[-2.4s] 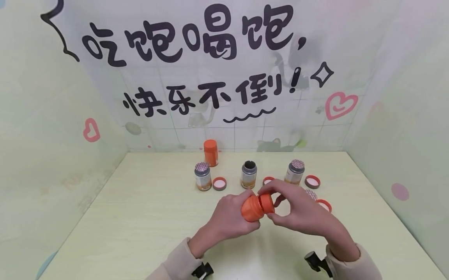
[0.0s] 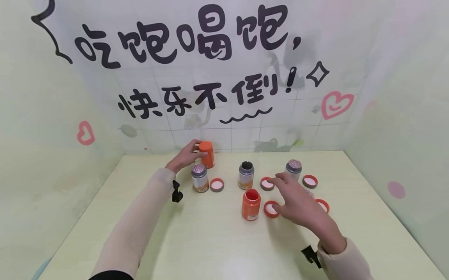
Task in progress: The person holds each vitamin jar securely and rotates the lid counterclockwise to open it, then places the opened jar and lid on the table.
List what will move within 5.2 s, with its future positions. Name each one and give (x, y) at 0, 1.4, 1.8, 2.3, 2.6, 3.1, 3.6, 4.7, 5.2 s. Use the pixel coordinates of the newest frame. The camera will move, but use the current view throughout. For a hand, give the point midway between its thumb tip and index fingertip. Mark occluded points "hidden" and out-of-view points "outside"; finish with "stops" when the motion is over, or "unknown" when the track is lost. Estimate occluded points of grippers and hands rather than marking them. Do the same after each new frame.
orange vitamin jar: (207, 158) (233, 198) (251, 217) (250, 219) (247, 216) stops
orange jar lid: (206, 146) (240, 187) (260, 208) (259, 209) (256, 207) stops
left hand: (199, 148) (233, 193) (245, 209) (250, 214) (248, 210) (246, 209) (248, 210) stops
right hand: (264, 194) (246, 191) (251, 204) (249, 204) (243, 203) (238, 205) (241, 210) (242, 200) (243, 208)

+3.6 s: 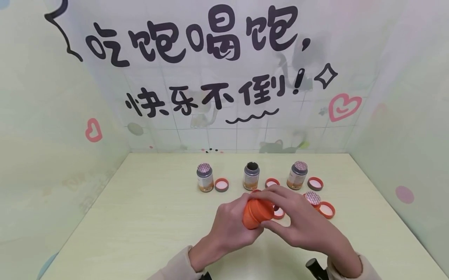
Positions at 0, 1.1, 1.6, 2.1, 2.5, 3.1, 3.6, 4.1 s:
orange vitamin jar: (252, 216) (252, 216) (251, 216) (253, 219) (233, 198) (204, 202) (198, 202) (198, 204)
orange jar lid: (262, 208) (262, 207) (263, 208) (267, 213) (273, 204) (252, 197) (224, 192) (220, 210)
left hand: (255, 211) (254, 212) (252, 213) (259, 217) (240, 196) (205, 197) (199, 199) (196, 187)
right hand: (248, 210) (249, 200) (251, 209) (260, 214) (264, 205) (241, 199) (215, 194) (211, 205)

